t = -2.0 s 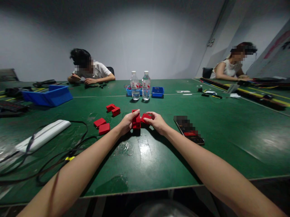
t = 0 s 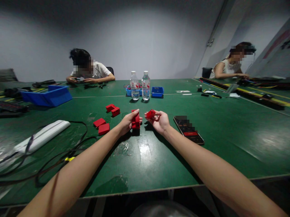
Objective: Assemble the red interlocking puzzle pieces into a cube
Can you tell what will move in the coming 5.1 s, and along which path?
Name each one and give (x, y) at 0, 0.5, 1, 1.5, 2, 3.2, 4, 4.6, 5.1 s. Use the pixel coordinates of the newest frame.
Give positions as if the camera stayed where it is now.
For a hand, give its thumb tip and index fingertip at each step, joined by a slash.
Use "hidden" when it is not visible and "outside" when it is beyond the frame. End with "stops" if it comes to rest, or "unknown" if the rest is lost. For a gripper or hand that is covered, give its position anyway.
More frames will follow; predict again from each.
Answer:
red partly assembled puzzle body: (136, 121) (136, 121) (136, 121) (136, 121) (136, 121) (140, 119) (138, 119) (137, 117) (138, 115)
red square puzzle block: (150, 115) (154, 118) (154, 116) (152, 115) (154, 116) (151, 111) (145, 114) stops
left hand: (140, 110)/(141, 115) (139, 110)/(140, 115) (139, 110)/(141, 115) (139, 108)/(140, 115) (138, 109)/(140, 115) (142, 116)/(141, 113) (140, 113)/(140, 113) (140, 112)/(140, 111) (139, 111)/(143, 111)
right hand: (155, 114)/(154, 110) (156, 110)/(151, 110) (158, 108)/(152, 113) (152, 110)/(150, 111) (156, 109)/(154, 112) (152, 110)/(153, 106) (143, 117)/(146, 109) (141, 119)/(144, 110) (140, 120)/(144, 109)

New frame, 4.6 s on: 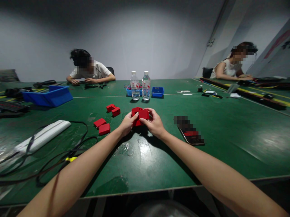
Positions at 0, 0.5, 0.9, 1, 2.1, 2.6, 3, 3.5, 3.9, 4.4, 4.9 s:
right hand: (141, 119)/(145, 110) (141, 121)/(144, 109) (140, 122)/(142, 110) (140, 122)/(141, 111) (140, 124)/(139, 112) (139, 124)/(139, 112) (140, 124)/(139, 112) (141, 123)/(140, 112) (141, 122)/(142, 109) (141, 118)/(144, 107) (141, 119)/(143, 110)

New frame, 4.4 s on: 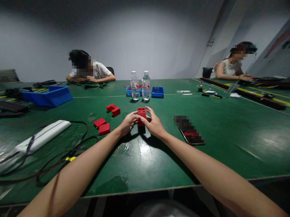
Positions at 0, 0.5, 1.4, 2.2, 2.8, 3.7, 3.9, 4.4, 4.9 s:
red partly assembled puzzle body: (141, 117) (141, 118) (142, 118) (142, 119) (143, 119) (147, 113) (151, 111) (158, 108) (163, 106)
left hand: (141, 117)/(143, 112) (142, 115)/(144, 112) (143, 115)/(144, 111) (141, 113)/(143, 113) (142, 116)/(142, 112) (147, 122)/(148, 114) (149, 129)/(150, 117) (149, 131)/(149, 122) (141, 121)/(137, 115)
right hand: (141, 118)/(144, 107) (140, 119)/(143, 109) (141, 119)/(142, 108) (141, 128)/(142, 109) (139, 129)/(145, 106) (145, 116)/(146, 111) (149, 111)/(150, 111) (156, 109)/(160, 107) (161, 107)/(165, 105)

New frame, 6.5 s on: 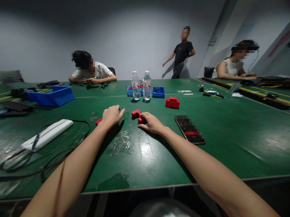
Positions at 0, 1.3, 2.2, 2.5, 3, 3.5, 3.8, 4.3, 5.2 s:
red square puzzle block: (99, 122) (127, 119) (142, 113) (143, 116) (144, 119) hidden hidden hidden hidden
left hand: (125, 110)/(120, 112) (130, 122)/(126, 118) (142, 120)/(141, 110) (142, 122)/(136, 108) (143, 128)/(137, 108) (141, 117)/(140, 107) (139, 118)/(141, 118) (139, 115)/(141, 116) (139, 115)/(141, 115)
right hand: (139, 126)/(139, 118) (138, 117)/(138, 119) (141, 113)/(141, 116) (144, 112)/(144, 115) (144, 115)/(143, 114) (142, 114)/(142, 117) (140, 117)/(140, 121) (141, 114)/(139, 118) (143, 115)/(140, 118)

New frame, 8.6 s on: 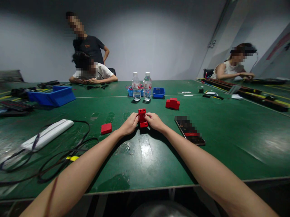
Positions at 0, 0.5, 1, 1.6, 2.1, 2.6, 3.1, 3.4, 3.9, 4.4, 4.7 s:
red U-shaped puzzle frame: (143, 119) (142, 119) (142, 119) (142, 119) (139, 117) stops
left hand: (139, 116)/(142, 118) (139, 116)/(142, 118) (140, 116)/(141, 118) (139, 118)/(139, 119) (136, 117)/(137, 117) (137, 115)/(136, 115) stops
right hand: (144, 116)/(142, 120) (144, 116)/(142, 119) (144, 116)/(141, 119) (144, 117)/(140, 119) (143, 118)/(138, 117) (145, 121)/(146, 117) (147, 115)/(147, 112) (151, 108)/(149, 113) (150, 108)/(149, 114) (152, 105)/(150, 114) (151, 106)/(150, 112)

